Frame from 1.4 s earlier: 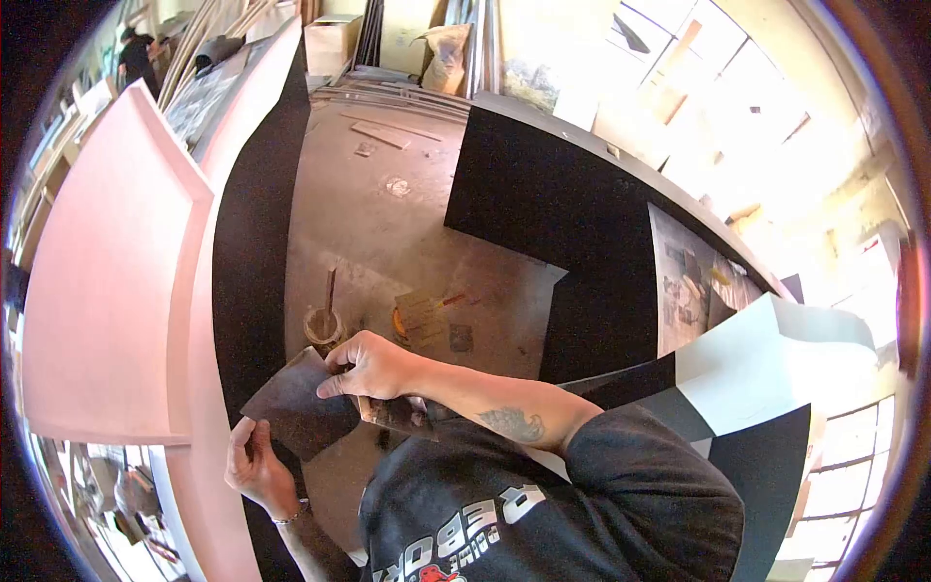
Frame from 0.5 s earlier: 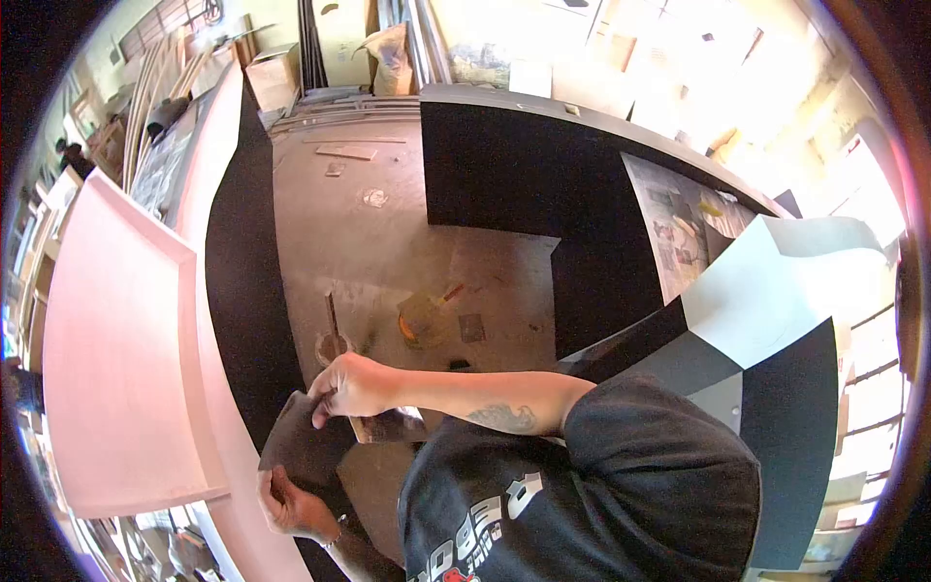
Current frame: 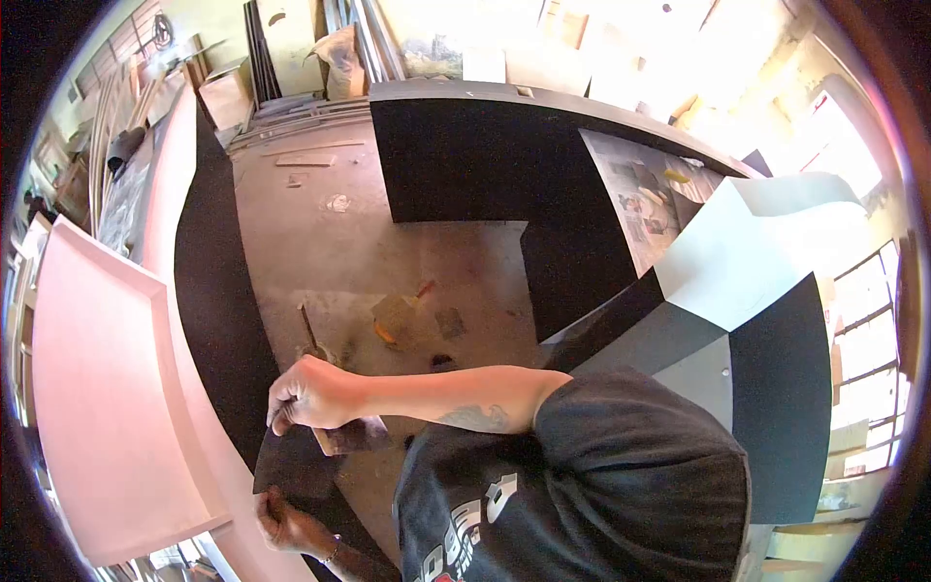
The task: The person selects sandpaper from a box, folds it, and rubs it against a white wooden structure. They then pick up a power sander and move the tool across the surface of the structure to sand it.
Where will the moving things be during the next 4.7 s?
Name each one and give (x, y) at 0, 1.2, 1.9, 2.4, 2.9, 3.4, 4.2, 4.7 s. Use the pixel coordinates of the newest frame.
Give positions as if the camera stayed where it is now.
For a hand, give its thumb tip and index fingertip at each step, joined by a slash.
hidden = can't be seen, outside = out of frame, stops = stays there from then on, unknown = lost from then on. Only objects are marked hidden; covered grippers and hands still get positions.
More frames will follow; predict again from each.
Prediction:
dark sandpaper sheet: (295, 463) (270, 462) (252, 459) (271, 475) (293, 484) (293, 478) (293, 444) (304, 462)
wide putty scraper: (352, 434) (369, 447) (360, 451) (360, 394) (271, 437) (285, 444) (295, 382) (283, 366)
left hand: (270, 488)/(265, 487) (245, 491)/(241, 491) (252, 480)/(236, 478) (264, 482)/(257, 476) (286, 496)/(276, 488) (277, 484)/(266, 476) (276, 452)/(267, 446) (292, 468)/(279, 466)
right hand: (289, 418)/(280, 421) (306, 438)/(305, 429) (299, 438)/(299, 430) (349, 366)/(346, 381) (264, 418)/(251, 419) (309, 433)/(297, 424) (306, 380)/(293, 371) (297, 372)/(292, 319)

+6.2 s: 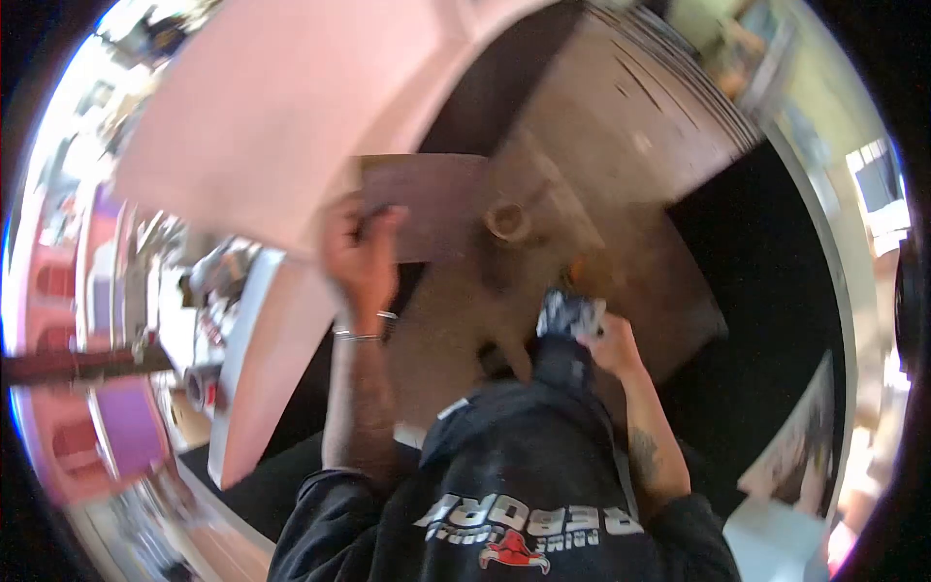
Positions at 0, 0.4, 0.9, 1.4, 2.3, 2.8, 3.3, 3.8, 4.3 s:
dark sandpaper sheet: (420, 207) (522, 239) (568, 259) (589, 272) (579, 201) (586, 199) (545, 274) (524, 222) (485, 215)
tan-backed sandpaper sheet: hidden hidden hidden hidden hidden hidden hidden (546, 227) (583, 102)
wide putty scraper: (569, 316) (634, 298) (613, 269) (603, 251) (563, 174) (563, 158) (548, 190) (551, 167) hidden
yellow can with paper cover and red-handled tool: (585, 272) (585, 272) (585, 272) (590, 258) (561, 169) (556, 166) (548, 177) stops
left hand: (394, 204)/(375, 197) (509, 225)/(501, 223) (559, 252)/(555, 253) (586, 260)/(587, 262) (567, 196)/(560, 194) (574, 202)/(566, 200) (537, 266)/(537, 269) (515, 211)/(513, 220) (467, 195)/(459, 209)
right hand: (581, 333)/(586, 322) (625, 316)/(622, 317) (612, 287)/(610, 285) (606, 283)/(605, 282) (578, 174)/(573, 174) (574, 154)/(572, 153) (566, 192)/(573, 189) (554, 231)/(550, 237) (595, 124)/(595, 126)

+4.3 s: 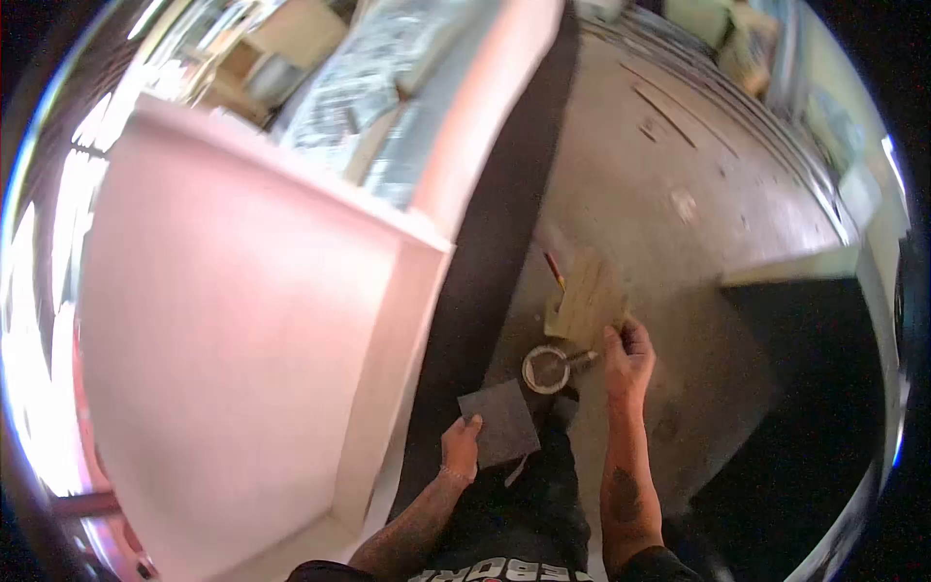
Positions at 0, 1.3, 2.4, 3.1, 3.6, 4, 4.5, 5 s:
dark sandpaper sheet: (499, 422) outside (219, 539) (232, 486) (235, 487) (232, 486) (219, 480) (223, 470)
tan-backed sandpaper sheet: (591, 298) (234, 578) hidden hidden (219, 506) (219, 506) hidden hidden
orange and gray power sander: hidden (226, 560) (216, 528) (257, 506) (239, 524) (239, 524) (234, 521) (240, 511)
left hand: (473, 413)/(471, 413) outside (223, 551)/(220, 538) (227, 495)/(235, 486) (228, 493)/(236, 486) (229, 494)/(235, 489) (231, 499)/(232, 491) (235, 491)/(237, 485)
right hand: (612, 324)/(613, 318) (246, 570)/(232, 574) (212, 504)/(210, 486) (252, 478)/(259, 475) (239, 473)/(219, 459) (218, 472)/(214, 469) (215, 471)/(215, 466) (232, 467)/(229, 464)

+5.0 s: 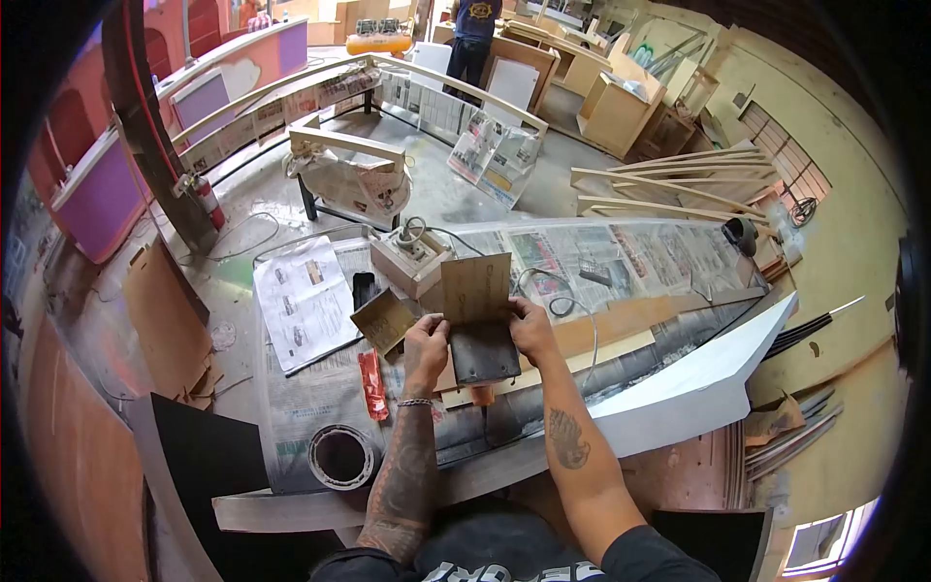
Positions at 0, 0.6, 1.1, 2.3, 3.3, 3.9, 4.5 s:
dark sandpaper sheet: (476, 290) (491, 290) (483, 292) (485, 296) (491, 303) (501, 303) (520, 299)
orange and gray power sander: (482, 355) (492, 356) (487, 357) (488, 365) (495, 374) (500, 374) (529, 367)
left hand: (446, 317)/(447, 314) (458, 319)/(457, 316) (451, 325)/(456, 317) (449, 333)/(452, 320) (465, 344)/(451, 320) (474, 342)/(463, 327) (537, 387)/(492, 320)
right hand: (504, 310)/(497, 301) (516, 315)/(512, 304) (513, 325)/(505, 315) (515, 332)/(507, 322) (515, 343)/(514, 329) (521, 340)/(528, 322) (524, 335)/(528, 329)

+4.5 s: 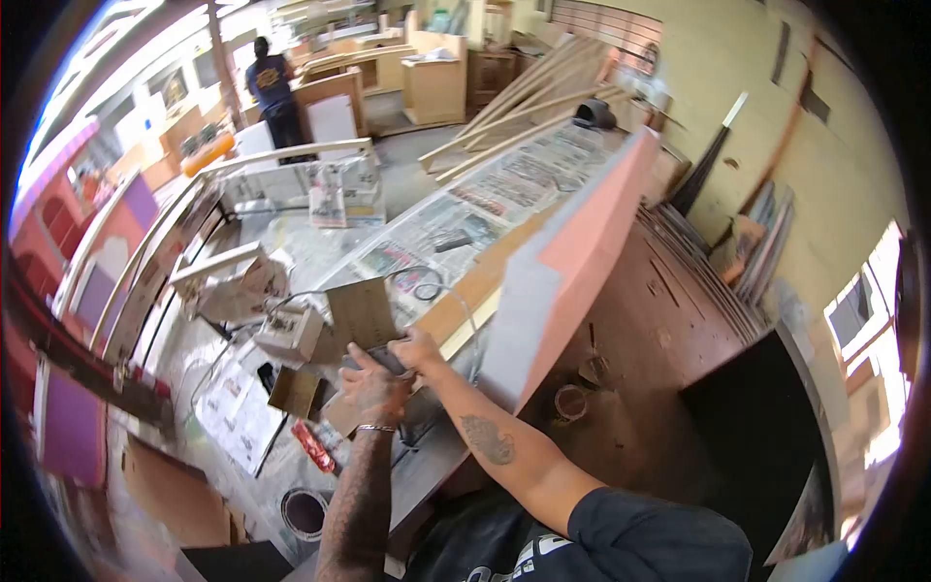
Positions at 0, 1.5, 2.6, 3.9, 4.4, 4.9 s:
dark sandpaper sheet: (362, 313) (382, 380) (380, 373) (379, 389) stops
orange and gray power sander: (390, 364) (392, 390) (369, 358) (362, 372) stops
left hand: (417, 374)/(345, 344) (345, 373)/(349, 358) (342, 375)/(346, 365) (351, 393)/(347, 387) stops
right hand: (389, 338)/(395, 329) (395, 386)/(405, 368) (386, 349)/(389, 344) (397, 370)/(389, 364) (391, 372)/(380, 367) (390, 373)/(380, 365)

